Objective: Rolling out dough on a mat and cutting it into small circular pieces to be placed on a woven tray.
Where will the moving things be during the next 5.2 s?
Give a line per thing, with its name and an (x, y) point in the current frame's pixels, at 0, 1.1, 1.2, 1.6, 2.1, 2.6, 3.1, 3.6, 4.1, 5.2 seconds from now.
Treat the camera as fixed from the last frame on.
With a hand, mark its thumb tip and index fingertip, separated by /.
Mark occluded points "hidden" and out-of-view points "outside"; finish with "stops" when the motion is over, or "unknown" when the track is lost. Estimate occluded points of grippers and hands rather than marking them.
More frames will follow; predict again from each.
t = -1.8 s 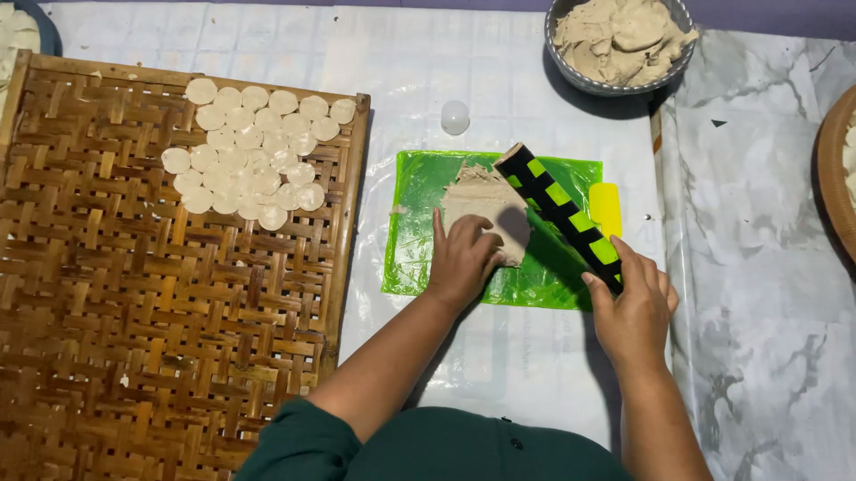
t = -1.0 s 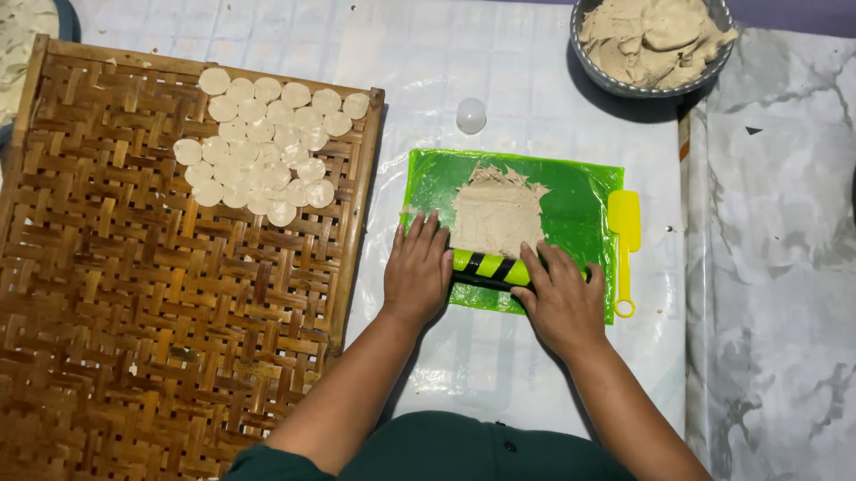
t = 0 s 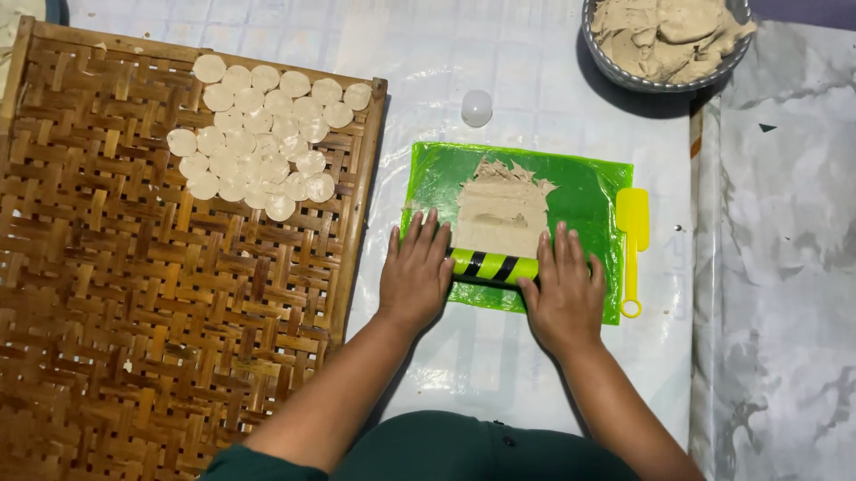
green and black striped rolling pin: (491, 267) (503, 211) (507, 200) (499, 215) (508, 235) (497, 262) (488, 317) (504, 197) (504, 169) (510, 172)
left hand: (450, 260)/(445, 225) (462, 168)/(448, 134) (466, 150)/(448, 113) (455, 185)/(443, 144) (455, 161)/(439, 128) (447, 226)/(444, 192) (432, 317)/(434, 280) (443, 198)/(450, 167) (467, 138)/(455, 113) (464, 124)/(449, 89)
right hand: (522, 280)/(545, 234) (533, 180)/(543, 147) (534, 158)/(548, 125) (530, 192)/(551, 156) (557, 181)/(582, 152) (539, 242)/(555, 209) (531, 342)/(544, 292) (549, 225)/(554, 189) (538, 151)/(562, 122) (542, 131)/(562, 105)

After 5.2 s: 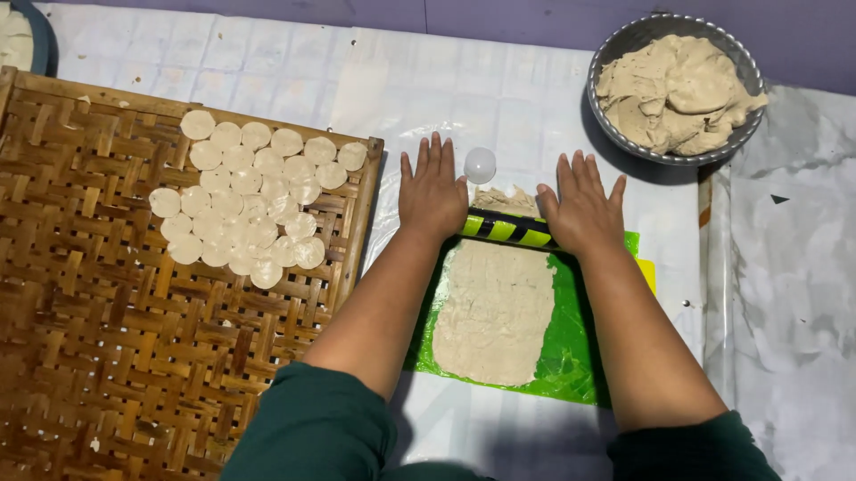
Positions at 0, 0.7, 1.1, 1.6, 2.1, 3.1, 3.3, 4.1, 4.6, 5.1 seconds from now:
green and black striped rolling pin: (510, 230) (491, 249) (508, 207) (513, 188) (501, 271) (503, 315) (493, 341) (492, 376) (493, 371) (500, 369)
yellow plastic spatula: (649, 281) (649, 281) (649, 281) (649, 281) (649, 281) (649, 281) (649, 281) (645, 314) (534, 213) (611, 233)
left hand: (461, 179)/(446, 140) (446, 223)/(429, 184) (449, 154)/(435, 113) (422, 144)/(414, 104) (469, 233)/(462, 195) (469, 278)/(458, 240) (458, 320)/(449, 279) (489, 390)/(471, 336) (488, 379)/(476, 331) (491, 226)/(489, 204)
right hand: (544, 190)/(565, 161) (525, 243)/(560, 205) (552, 159)/(569, 150) (553, 226)/(558, 196) (520, 272)/(547, 231) (542, 291)/(556, 256) (533, 340)/(550, 302) (644, 349)/(655, 318) (533, 223)/(533, 216) (625, 245)/(619, 240)

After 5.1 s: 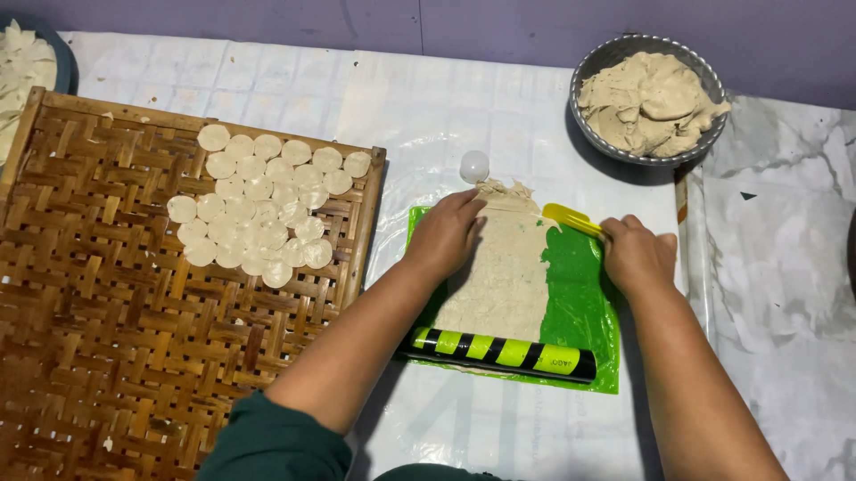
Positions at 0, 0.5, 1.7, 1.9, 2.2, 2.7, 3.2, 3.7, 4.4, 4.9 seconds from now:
green and black striped rolling pin: (498, 353) (498, 353) (528, 313) (489, 317) (470, 325) (480, 289) (484, 292) (481, 299) (474, 356) (479, 281)
yellow plastic spatula: (594, 228) (642, 289) (629, 284) stops
ragged beige dough scrap: (503, 191) (519, 201) (434, 298) (433, 294) (432, 286) hidden hidden hidden hidden hidden
left hand: (484, 221)/(482, 203) (502, 203)/(506, 193) (422, 292)/(422, 281) (380, 281)/(382, 256) (409, 305)/(403, 271) (428, 240)/(416, 212) (432, 248)/(419, 213) (431, 233)/(410, 202) (415, 366)/(400, 318) (419, 288)/(419, 254)
right hand: (607, 238)/(602, 235) (637, 321)/(658, 289) (546, 355)/(563, 319) (504, 350)/(513, 311) (467, 348)/(464, 311) (475, 262)/(486, 231) (479, 266)/(490, 231) (505, 242)/(523, 213) (479, 366)/(491, 321) (508, 308)/(509, 274)

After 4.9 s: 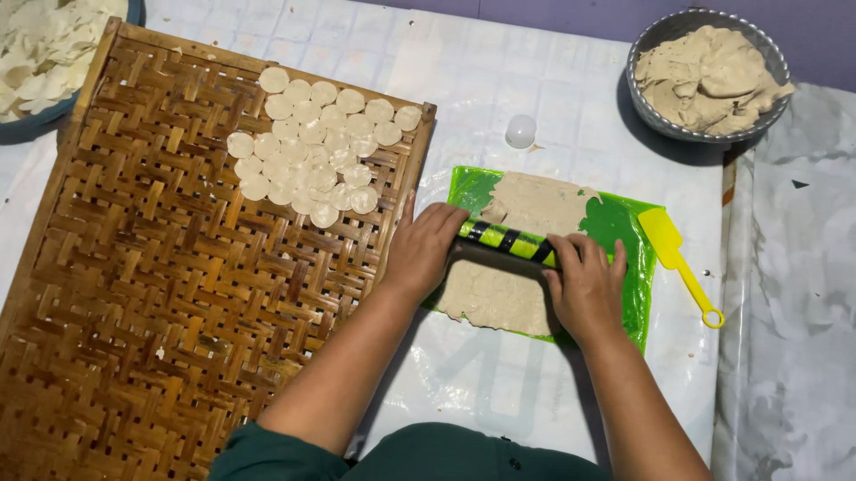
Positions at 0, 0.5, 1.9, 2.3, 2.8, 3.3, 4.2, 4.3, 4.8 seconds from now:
green and black striped rolling pin: (519, 246) (522, 218) (521, 238) (526, 194) (534, 184) (538, 218) (544, 178) (539, 180) (519, 250)
left hand: (459, 246)/(463, 211) (462, 220)/(468, 183) (463, 239)/(453, 201) (479, 165)/(466, 139) (492, 133)/(474, 107) (487, 213)/(478, 177) (484, 124)/(473, 99) (466, 125)/(456, 98) (475, 174)/(456, 138)
right hand: (547, 274)/(552, 240) (543, 238)/(536, 206) (520, 266)/(535, 229) (535, 175)/(551, 153) (543, 203)/(550, 169) (544, 242)/(553, 209) (550, 202)/(559, 171) (548, 207)/(557, 179) (534, 217)/(548, 197)

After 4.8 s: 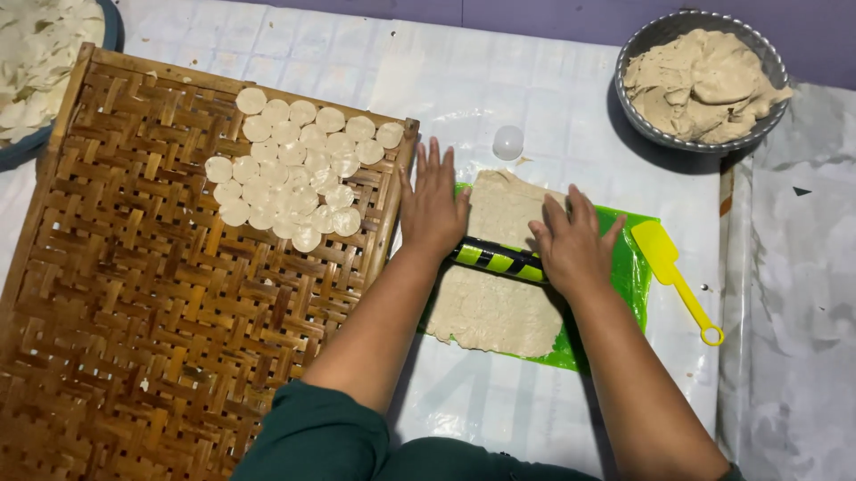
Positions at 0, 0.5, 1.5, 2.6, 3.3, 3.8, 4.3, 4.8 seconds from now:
green and black striped rolling pin: (515, 265) (510, 301) (498, 358) (626, 295) stops
yellow plastic spatula: (675, 278) (675, 278) (675, 278) (688, 269) (528, 272) (536, 189) (611, 187) (636, 204)
left hand: (467, 189)/(446, 152) (451, 269)/(445, 232) (440, 345)/(436, 310) (420, 342)/(420, 335) (413, 340)/(415, 330) (428, 256)/(430, 241) (490, 182)/(495, 164) (513, 193)/(508, 183)
right hand: (529, 231)/(542, 209) (516, 300)/(541, 259) (515, 379)/(530, 332) (683, 278)/(699, 275) (536, 283)/(534, 278) (538, 192)/(530, 190) (606, 195)/(603, 198) (632, 210)/(624, 212)

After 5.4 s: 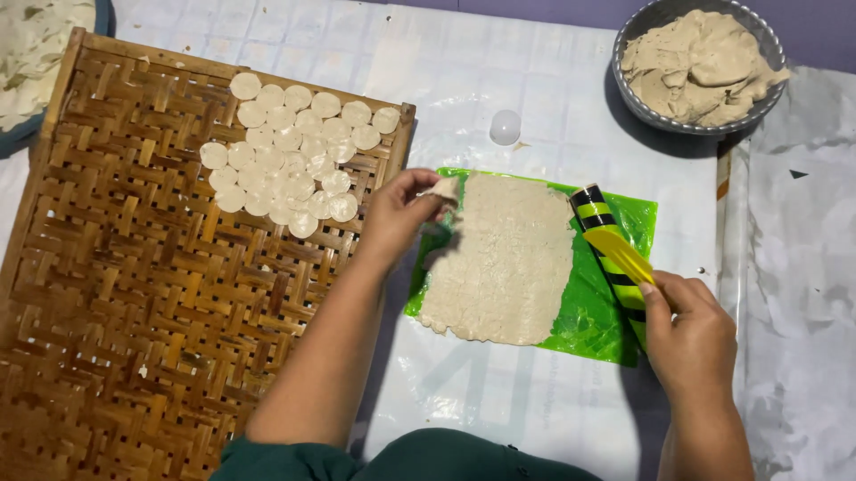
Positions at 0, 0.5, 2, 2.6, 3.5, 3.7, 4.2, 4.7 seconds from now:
green and black striped rolling pin: (625, 274) (625, 274) (625, 274) (625, 274) (625, 274) (625, 274) (624, 270) (584, 266)
yellow plastic spatula: (639, 271) (541, 322) (499, 353) (684, 270) (682, 279) stops
beige dough trimming: (445, 191) (444, 247) stops
thin beige dough strip: hidden hidden (473, 356) (459, 343) (434, 326) (435, 299) (454, 250) (460, 251)
left hand: (441, 194)/(443, 180) (436, 250)/(445, 237) (470, 347)/(445, 316) (446, 322)/(442, 305) (426, 328)/(421, 320) (426, 296)/(421, 282) (436, 258)/(443, 236) (381, 251)/(385, 232)
right hand: (650, 283)/(654, 273) (553, 330)/(553, 320) (502, 353)/(508, 350) (682, 270)/(689, 269) (671, 289)/(693, 272) (669, 290)/(693, 277) (608, 284)/(645, 254) (574, 285)/(604, 252)

